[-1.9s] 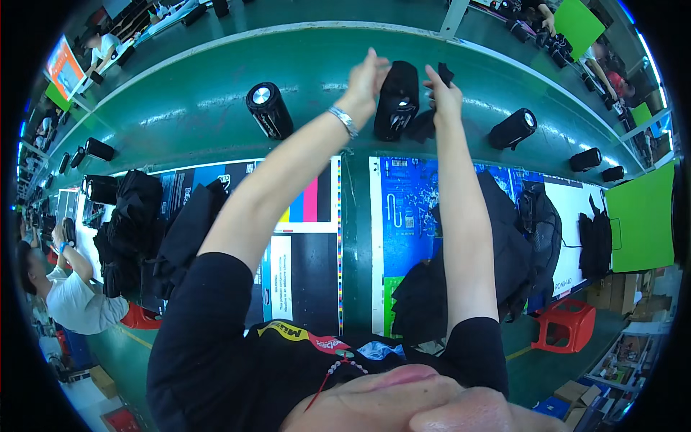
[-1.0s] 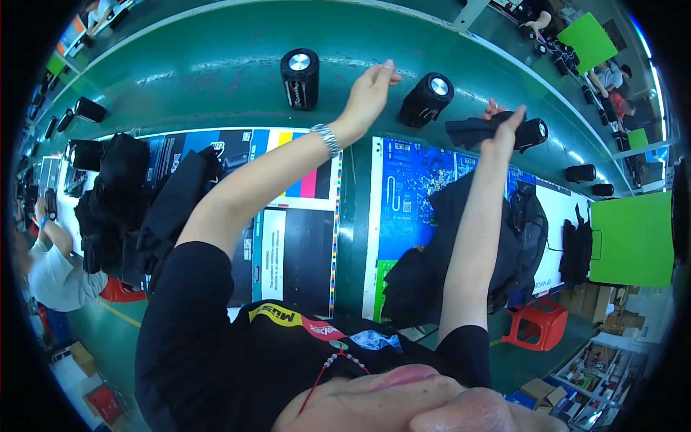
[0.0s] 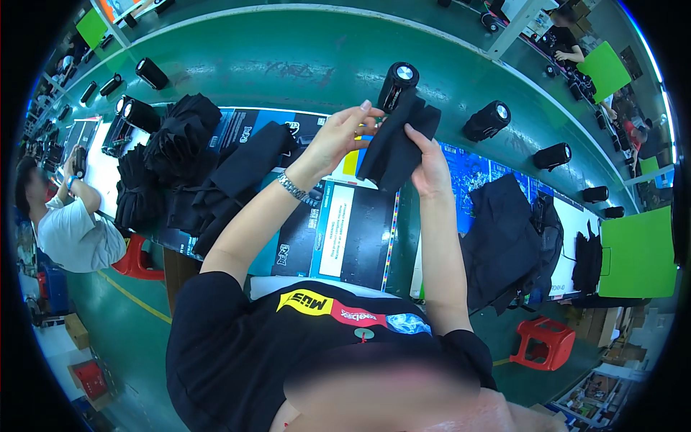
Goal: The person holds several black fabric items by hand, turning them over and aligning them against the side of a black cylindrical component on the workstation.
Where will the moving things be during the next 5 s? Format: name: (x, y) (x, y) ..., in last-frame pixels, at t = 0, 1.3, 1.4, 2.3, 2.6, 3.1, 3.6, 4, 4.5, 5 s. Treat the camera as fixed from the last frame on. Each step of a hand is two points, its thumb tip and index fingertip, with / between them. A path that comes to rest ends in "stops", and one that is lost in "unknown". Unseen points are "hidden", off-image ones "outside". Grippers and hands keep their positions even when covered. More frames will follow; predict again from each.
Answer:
black cylindrical speaker: (397, 86) (397, 86) (397, 86) (450, 107) (444, 109) (462, 117) (441, 104) (437, 105) (431, 103) (421, 93)
black fabric sleeves: (399, 143) (443, 84) (452, 80) (453, 110) (453, 122) (469, 133) (458, 139) (437, 150) (435, 147) (429, 153)
black fabric sleeve: hidden (419, 83) (427, 82) (443, 101) (436, 119) (452, 126) (431, 108) (431, 109) (427, 107) (421, 98)
left hand: (371, 106)/(385, 113) (402, 70)/(402, 65) (412, 70)/(413, 69) (456, 74)/(456, 88) (430, 100)/(426, 100) (448, 89)/(452, 98) (424, 56)/(446, 83) (420, 61)/(439, 88) (412, 70)/(436, 90) (393, 68)/(425, 77)
right hand: (410, 124)/(401, 118) (440, 77)/(445, 79) (447, 77)/(452, 81) (452, 98)/(450, 107) (451, 104)/(454, 114) (470, 116)/(472, 122) (462, 119)/(471, 101) (428, 113)/(434, 105) (427, 110)/(427, 114) (430, 118)/(445, 121)

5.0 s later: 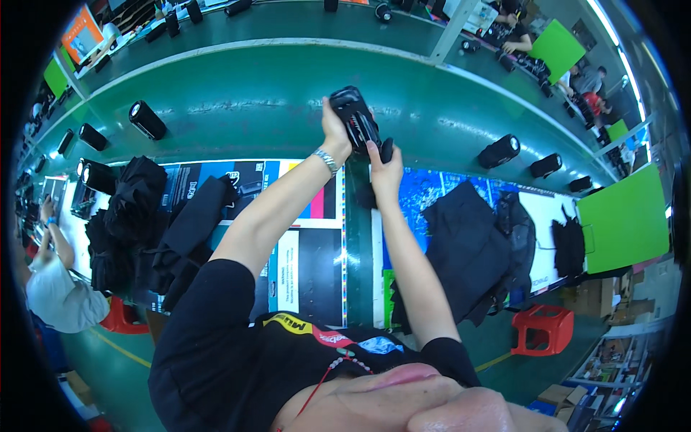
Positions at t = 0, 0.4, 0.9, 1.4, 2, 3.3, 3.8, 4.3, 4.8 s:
black cylindrical speaker: (355, 119) (355, 103) (347, 124) (352, 122) (366, 126) (403, 122) (409, 133) (416, 140) (416, 140)
black fabric sleeves: (375, 178) (376, 150) (363, 160) (366, 163) (376, 168) (452, 159) (424, 115) (463, 166) (291, 184)
black fabric sleeve: (357, 123) (348, 104) (343, 129) (352, 126) (365, 120) (410, 114) (405, 142) hidden hidden
left hand: (326, 97)/(361, 99) (283, 84)/(305, 87) (351, 96)/(342, 104) (354, 94)/(349, 92) (357, 102)/(360, 93) (407, 80)/(407, 77) (391, 96)/(413, 111) (373, 100)/(378, 105) (287, 171)/(290, 167)
right hand: (369, 142)/(388, 141) (361, 104)/(384, 85) (342, 117)/(360, 102) (346, 116)/(365, 118) (369, 121)/(376, 120) (429, 135)/(431, 136) (418, 105)/(412, 111) (487, 142)/(466, 134) (334, 150)/(293, 153)

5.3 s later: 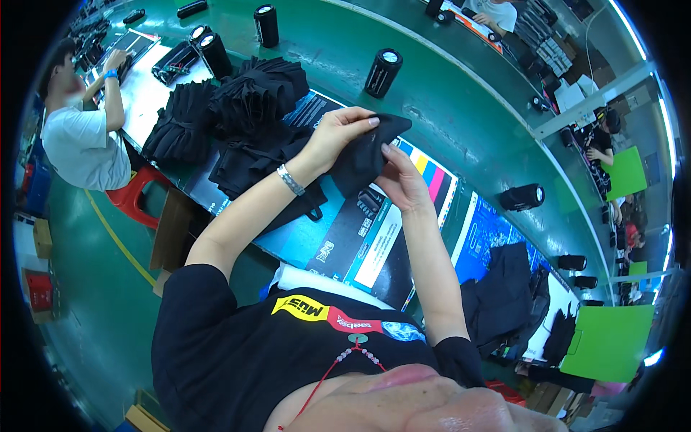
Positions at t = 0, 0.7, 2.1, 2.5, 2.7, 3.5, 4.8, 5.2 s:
black cylindrical speaker: (382, 72) (382, 72) (415, 104) (417, 103) (424, 105) (415, 100) (444, 114) (456, 130)
black fabric sleeves: (365, 153) (395, 73) (411, 116) (408, 113) (417, 114) (416, 105) (449, 103) (446, 137)
left hand: (374, 121)/(380, 119) (382, 55)/(381, 52) (406, 91)/(405, 91) (409, 87)/(408, 89) (418, 65)/(435, 86) (387, 81)/(416, 80) (443, 56)/(447, 68) (454, 93)/(462, 113)
right hand: (391, 141)/(376, 132) (417, 67)/(420, 69) (426, 110)/(426, 113) (431, 118)/(432, 119) (433, 116)/(432, 119) (452, 111)/(432, 116) (499, 112)/(470, 109) (474, 114)/(454, 111)

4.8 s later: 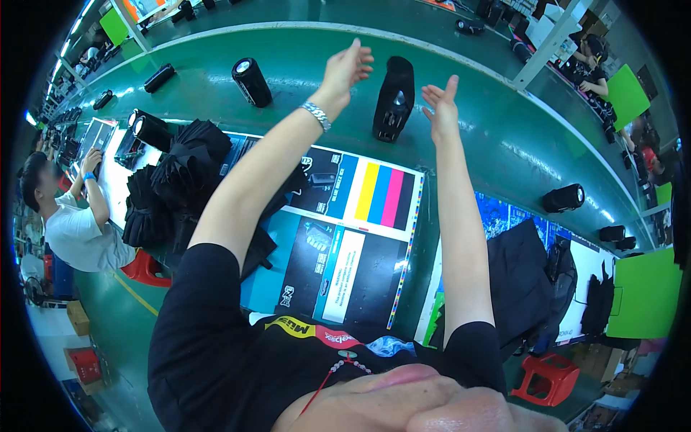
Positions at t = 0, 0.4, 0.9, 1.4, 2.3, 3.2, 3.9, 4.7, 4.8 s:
black cylindrical speaker: (393, 103) (404, 118) (474, 159) stops
black fabric sleeves: (395, 89) (404, 128) hidden hidden hidden hidden hidden hidden hidden
black fabric sleeve: hidden hidden hidden (268, 187) (273, 185) (286, 190) (288, 203) (333, 166) (338, 133)
black fabric sleeves: hidden hidden hidden hidden (296, 191) (318, 205) (332, 220) (374, 186) (372, 161)
left hand: (359, 41)/(373, 52) (393, 76)/(412, 94) (374, 88)/(377, 95) (261, 180)/(257, 175) (239, 154)/(252, 151) (261, 156)/(269, 152) (266, 186)/(289, 167) (310, 153)/(319, 151) (320, 118)/(326, 117)
right hand: (454, 78)/(424, 86) (429, 90)/(407, 95) (458, 116)/(444, 118) (299, 179)/(301, 184) (301, 148)/(283, 152) (303, 169)/(302, 160) (314, 191)/(309, 178) (354, 136)/(357, 136) (362, 111)/(368, 110)

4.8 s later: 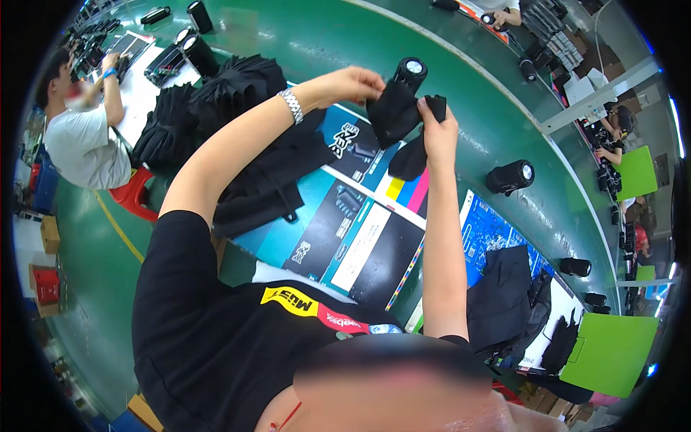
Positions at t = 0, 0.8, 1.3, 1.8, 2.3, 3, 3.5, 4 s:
black cylindrical speaker: (407, 80) (407, 80) (445, 90) (453, 100) (476, 94) (451, 107) (468, 119) (487, 156)
black fabric sleeve: (393, 114) (423, 88) (434, 100) (428, 114) (434, 101) (430, 114) (443, 106) (451, 104)
black fabric sleeves: (415, 149) (435, 125) (440, 142) (431, 153) (425, 169) (439, 160) (444, 150) (469, 171)
left hand: (383, 95)/(386, 96) (413, 80)/(407, 84) (438, 85)/(438, 93) (424, 86)/(424, 89) (416, 62)/(443, 74) (448, 87)/(442, 89) (463, 91)/(457, 86) (448, 62)/(450, 66)
right hand: (422, 103)/(425, 104) (444, 91)/(442, 92) (452, 108)/(450, 110) (443, 123)/(447, 123) (452, 117)/(440, 116) (432, 105)/(457, 100) (441, 100)/(456, 106) (477, 128)/(478, 128)

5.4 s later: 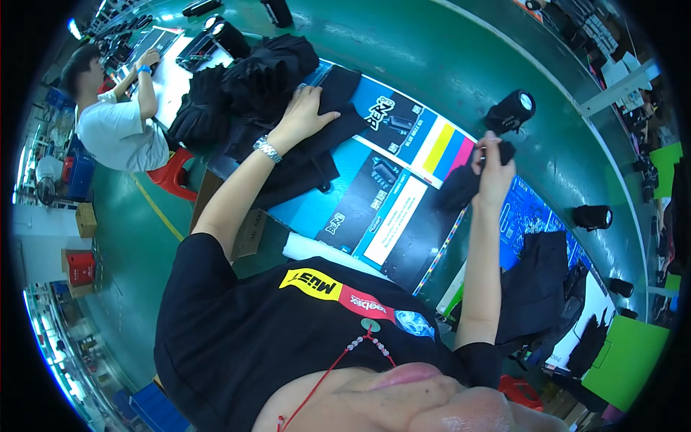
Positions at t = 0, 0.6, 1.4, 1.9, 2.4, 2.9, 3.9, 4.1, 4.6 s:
black cylindrical speaker: (276, 11) (276, 11) (276, 11) (276, 11) (276, 11) (276, 11) (410, 48) (421, 57) (428, 57)
black fabric sleeves: (466, 181) (387, 173) (401, 191) (385, 133) (324, 37) (349, 42) (433, 93) (447, 108) (449, 119)
black fabric sleeve: (335, 97) (383, 120) (376, 140) (339, 106) (288, 3) (332, 9) (418, 52) (428, 65) (425, 75)
left hand: (337, 107)/(328, 85) (355, 122)/(369, 117) (371, 125)/(386, 128) (323, 74)/(336, 88) outside outside (422, 23)/(425, 39) (417, 51)/(420, 59) (416, 51)/(413, 50)
right hand: (493, 135)/(488, 143) (407, 115)/(403, 117) (401, 126)/(393, 121) (369, 80)/(367, 80) outside (348, 1)/(353, 3) (441, 56)/(442, 58) (445, 68)/(444, 70) (441, 78)/(442, 79)

